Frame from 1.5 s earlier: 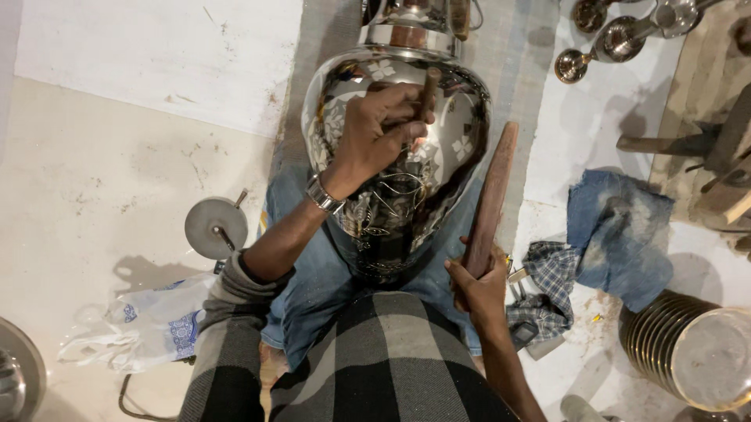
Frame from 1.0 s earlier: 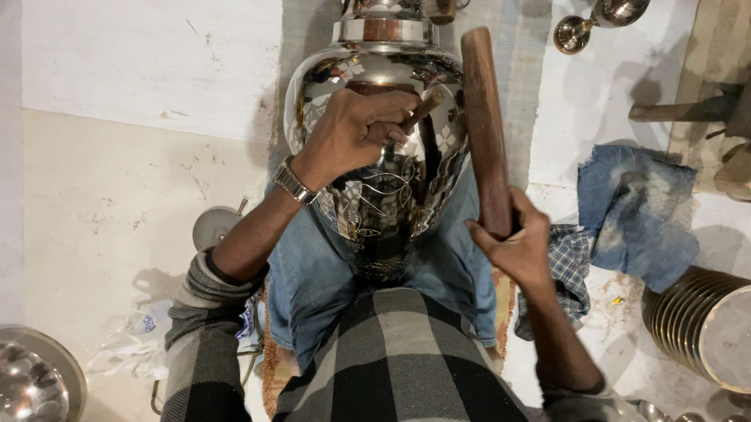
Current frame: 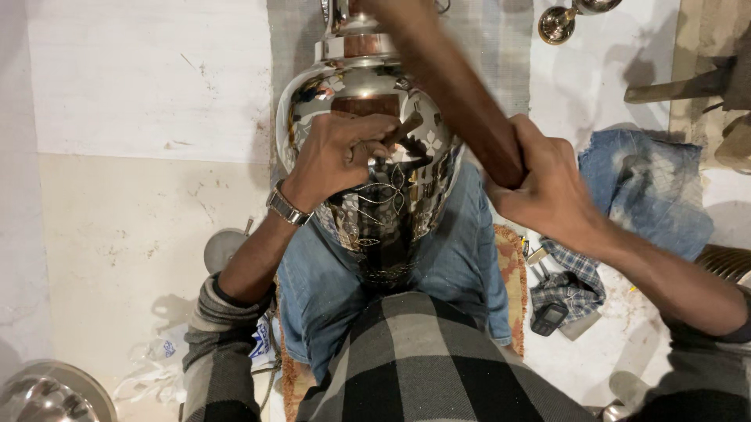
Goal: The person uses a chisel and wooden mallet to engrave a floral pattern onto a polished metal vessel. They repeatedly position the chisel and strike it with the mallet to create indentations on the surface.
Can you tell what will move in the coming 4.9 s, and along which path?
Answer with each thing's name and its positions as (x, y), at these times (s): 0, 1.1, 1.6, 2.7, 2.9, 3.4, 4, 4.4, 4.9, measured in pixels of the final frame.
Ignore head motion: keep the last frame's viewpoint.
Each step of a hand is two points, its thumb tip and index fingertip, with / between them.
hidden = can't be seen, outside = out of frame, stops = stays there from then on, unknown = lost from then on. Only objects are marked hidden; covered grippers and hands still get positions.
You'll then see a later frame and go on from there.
small metal chisel: (399, 132) (379, 139) (370, 141) (363, 129) (370, 140) (371, 135) (377, 137) (376, 138) (383, 140)
long wooden mallet stick: (452, 88) (410, 68) (390, 93) (367, 49) (392, 108) (363, 69) (371, 90) (385, 96) (367, 56)
left hand: (361, 142)/(391, 123) (350, 151)/(373, 131) (346, 156)/(364, 132) (362, 142)/(357, 114) (356, 145)/(363, 124) (360, 144)/(366, 113) (363, 144)/(378, 122) (366, 144)/(380, 124) (371, 144)/(380, 121)
right hand: (492, 181)/(500, 149) (487, 174)/(485, 147) (480, 176)/(481, 151) (472, 145)/(460, 97) (494, 152)/(483, 119) (485, 151)/(476, 119) (476, 152)/(469, 97) (480, 149)/(471, 117) (475, 146)/(468, 111)

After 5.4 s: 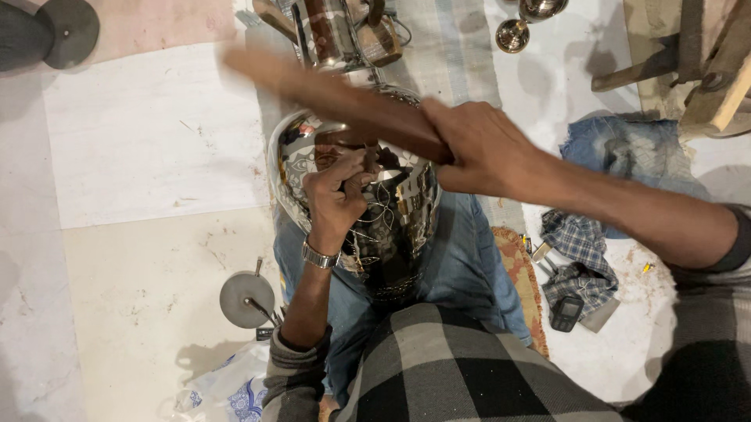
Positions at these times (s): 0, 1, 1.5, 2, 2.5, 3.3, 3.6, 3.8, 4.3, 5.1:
small metal chisel: (368, 165) (380, 147) (387, 157) (386, 159) (389, 158) (382, 116) (393, 138) (398, 149) (402, 156) (395, 151)
long wooden mallet stick: (349, 107) (465, 195) (464, 172) (514, 150) (453, 169) (461, 201) (457, 208) (456, 207) (485, 177) (496, 169)
left hand: (355, 172)/(365, 153) (356, 159)/(377, 138) (360, 159)/(386, 148) (367, 165)/(386, 151) (370, 164)/(386, 153) (375, 135)/(383, 108) (376, 147)/(401, 125) (380, 151)/(399, 144) (382, 154)/(399, 154) (371, 152)/(392, 150)
right hand: (444, 166)/(440, 133) (445, 251)/(454, 237) (480, 233)/(491, 218) (469, 235)/(476, 207) (462, 242)/(471, 214) (441, 261)/(450, 241) (438, 264)/(447, 246) (436, 262)/(445, 246) (452, 233)/(464, 221) (458, 226)/(466, 209)

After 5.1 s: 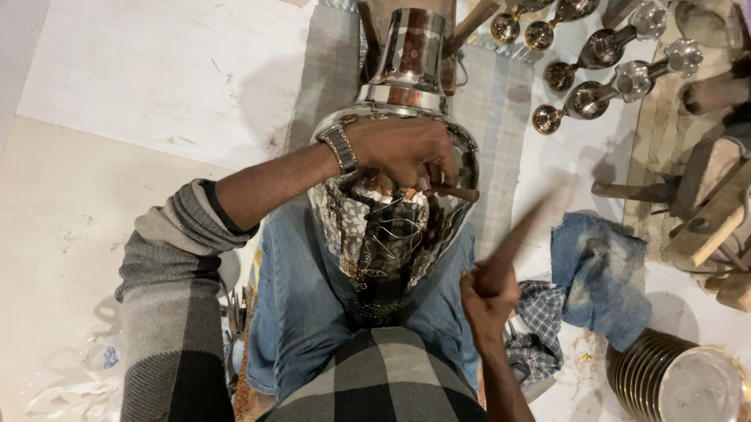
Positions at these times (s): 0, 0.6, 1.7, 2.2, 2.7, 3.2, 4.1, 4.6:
small metal chisel: (446, 190) (445, 184) (377, 90) (351, 82) (346, 91) (324, 101) (444, 125) (452, 137)
long wooden mallet stick: (520, 238) (551, 248) (511, 227) (475, 219) (484, 217) (479, 221) (477, 242) (480, 224)
left hand: (422, 181)/(443, 188) (418, 175)/(440, 180) (390, 107)/(395, 92) (380, 83)/(372, 57) (365, 95)/(358, 99) (334, 111)/(331, 111) (440, 154)/(451, 131) (438, 155)/(460, 129)
right hand: (466, 276)/(479, 263) (469, 273)/(483, 262) (462, 279)/(476, 266) (419, 256)/(439, 251) (426, 254)/(444, 251) (430, 257)/(444, 252) (445, 280)/(455, 273) (455, 272)/(465, 256)

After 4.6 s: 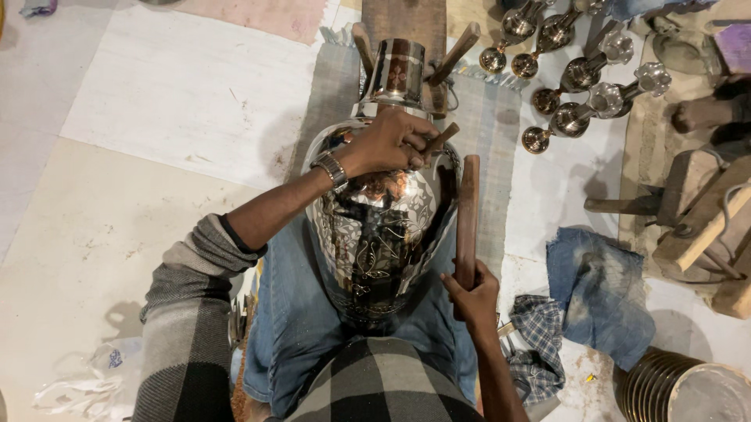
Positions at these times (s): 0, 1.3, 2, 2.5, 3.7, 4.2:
small metal chisel: (433, 145) (439, 153) (439, 154) (438, 155) (436, 163) (436, 163)
long wooden mallet stick: (467, 230) (506, 147) (513, 136) (497, 152) (481, 158) (525, 158)
left hand: (422, 162)/(441, 139) (423, 165)/(441, 144) (424, 166)/(438, 149) (425, 167)/(440, 148) (419, 169)/(437, 154) (413, 170)/(434, 154)
right hand: (444, 276)/(455, 262) (492, 209)/(498, 192) (484, 206)/(494, 190) (484, 216)/(492, 202) (479, 224)/(488, 207) (479, 221)/(490, 211)

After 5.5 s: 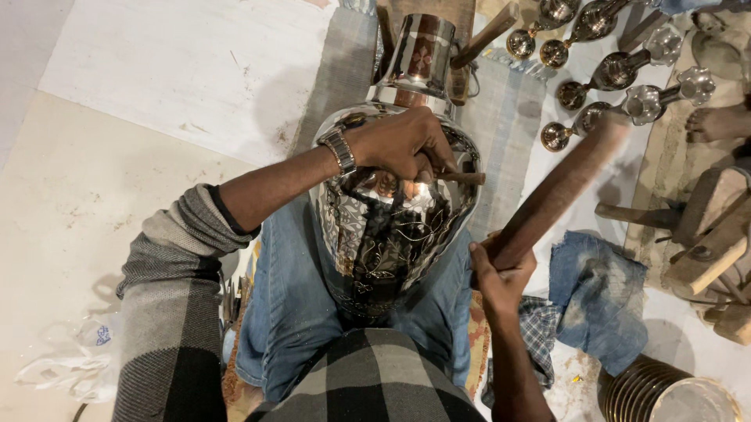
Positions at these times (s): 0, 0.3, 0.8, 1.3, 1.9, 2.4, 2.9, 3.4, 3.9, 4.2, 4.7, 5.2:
small metal chisel: (453, 177) (451, 179) (450, 183) (451, 184) (446, 189) (444, 195) (439, 194) (434, 196) (413, 95) (379, 127) (381, 132) (410, 126)
long wooden mallet stick: (554, 197) (506, 188) (538, 210) (532, 225) (563, 257) (490, 227) (518, 240) (533, 288) (520, 229) (497, 197) (417, 46) (426, 50)
left hand: (419, 167)/(448, 170) (419, 166)/(443, 171) (422, 174)/(449, 179) (422, 172)/(444, 180) (416, 176)/(427, 189) (421, 178)/(439, 195) (416, 186)/(439, 194) (414, 186)/(427, 192) (419, 119)/(427, 98) (390, 146)/(384, 119) (381, 152)/(377, 117) (400, 155)/(413, 115)
right hand: (477, 251)/(489, 238) (475, 251)/(486, 240) (465, 254)/(482, 246) (462, 260)/(480, 252) (464, 259)/(477, 255) (461, 257)/(471, 261) (465, 253)/(478, 255) (462, 256)/(472, 255) (450, 259)/(466, 256) (453, 257)/(475, 236) (478, 140)/(478, 104) (491, 144)/(493, 126)

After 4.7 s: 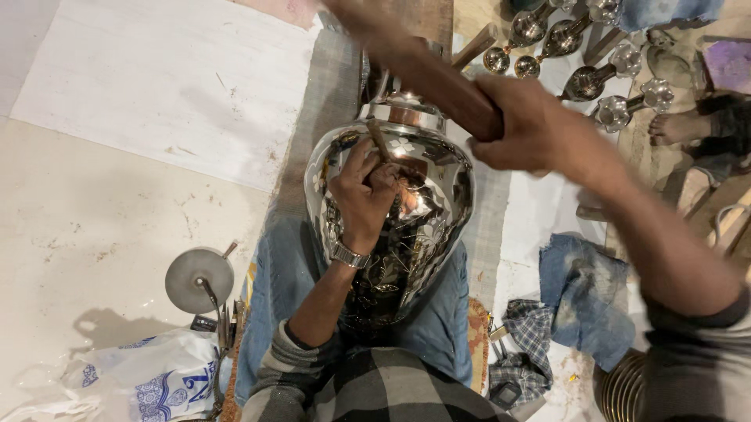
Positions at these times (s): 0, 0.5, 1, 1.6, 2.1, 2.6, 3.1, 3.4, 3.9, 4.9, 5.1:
small metal chisel: (381, 149) (408, 142) (439, 174) (441, 183) (410, 141) (375, 137) (458, 150) (465, 173) (465, 182) (462, 199) (459, 204)
long wooden mallet stick: (417, 68) (423, 71) (491, 191) (516, 221) (447, 104) (422, 71) (481, 258) (467, 265) (487, 238) (493, 226) (536, 254)
left hand: (382, 168)/(378, 134) (399, 169)/(411, 132) (416, 176)/(445, 168) (402, 165)/(444, 167) (396, 167)/(408, 137) (387, 150)/(383, 129) (444, 170)/(460, 148) (440, 180)/(468, 164) (442, 184)/(466, 180) (438, 200)/(465, 194) (435, 195)/(457, 197)
right hand: (478, 153)/(475, 120) (488, 157)/(489, 139) (474, 263)/(478, 236) (461, 264)/(478, 251) (511, 177)/(508, 158) (469, 160)/(471, 127) (443, 298)/(454, 285) (430, 306)/(443, 292) (449, 286)/(462, 268) (458, 271)/(473, 261) (459, 268)/(474, 261)

